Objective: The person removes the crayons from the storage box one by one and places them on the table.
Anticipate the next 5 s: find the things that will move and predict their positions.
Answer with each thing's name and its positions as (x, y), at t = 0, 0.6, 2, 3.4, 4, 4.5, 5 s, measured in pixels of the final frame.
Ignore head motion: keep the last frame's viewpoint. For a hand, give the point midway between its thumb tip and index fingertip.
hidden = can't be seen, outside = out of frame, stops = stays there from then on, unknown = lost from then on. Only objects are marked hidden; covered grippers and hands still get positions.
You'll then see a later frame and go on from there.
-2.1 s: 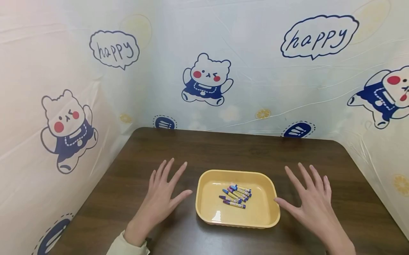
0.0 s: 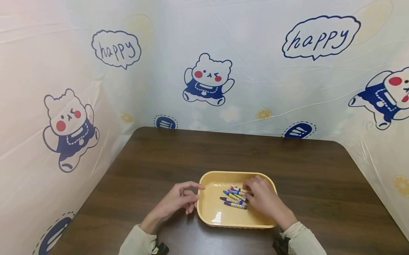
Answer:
white crayon: (242, 190) (245, 181) (272, 184) (287, 199) (289, 204) stops
right hand: (239, 193) (242, 184) (268, 187) (279, 206) (279, 200) (281, 194) (273, 188)

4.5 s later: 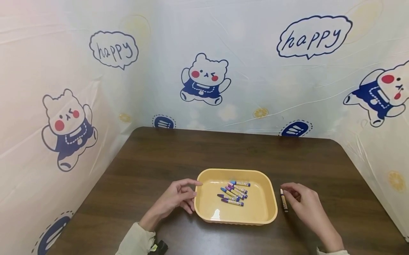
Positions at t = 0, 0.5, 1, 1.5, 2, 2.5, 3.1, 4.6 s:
light blue crayon: (240, 183) (240, 183) (240, 183) (237, 183) (238, 184) (238, 186) (237, 187) (251, 176)
right hand: (277, 191) (269, 185) (244, 184) (234, 187) (237, 189) (237, 191) (236, 192) (242, 180)

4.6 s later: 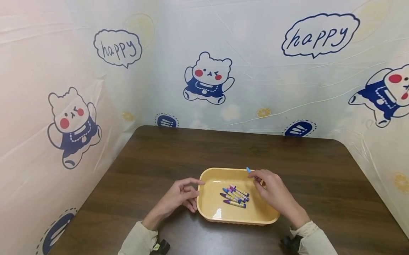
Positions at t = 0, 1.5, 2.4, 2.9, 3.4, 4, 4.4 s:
light blue crayon: (254, 176) (290, 193) (289, 200) stops
right hand: (245, 180) (282, 196) (284, 200) (286, 202) (286, 196) (278, 186) (257, 184)

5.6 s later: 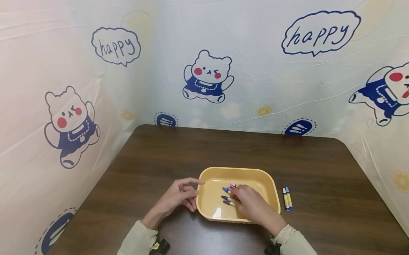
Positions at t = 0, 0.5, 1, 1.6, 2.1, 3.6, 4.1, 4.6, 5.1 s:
dark blue crayon: (229, 200) (232, 197) (240, 187) (242, 186) (248, 180) (294, 198) stops
right hand: (228, 202) (229, 197) (236, 189) (240, 189) (243, 182) (289, 197) stops

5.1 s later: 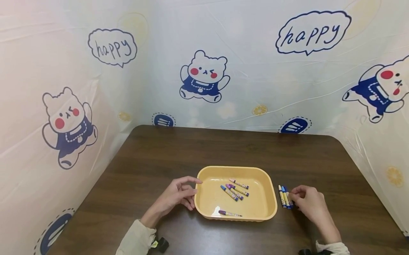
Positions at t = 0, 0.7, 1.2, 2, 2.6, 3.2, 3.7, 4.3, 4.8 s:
purple crayon: (230, 214) (230, 214) (229, 214) (234, 214) (237, 215) (235, 208) (239, 197) (241, 186) (240, 178)
right hand: (284, 195) (241, 196) (229, 215) (231, 219) (238, 215) (239, 212) (237, 199) (237, 190) (237, 183)

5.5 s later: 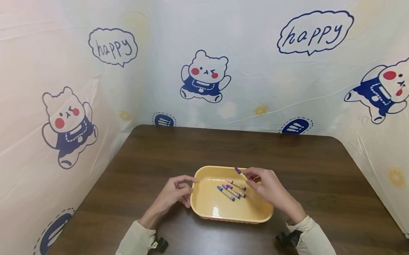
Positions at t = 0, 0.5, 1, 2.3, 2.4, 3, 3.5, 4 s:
purple crayon: (243, 176) (249, 176) (260, 178) (294, 191) (293, 193) (294, 197) stops
right hand: (239, 179) (244, 179) (256, 182) (289, 193) (289, 195) (290, 199) (290, 199) (292, 192)

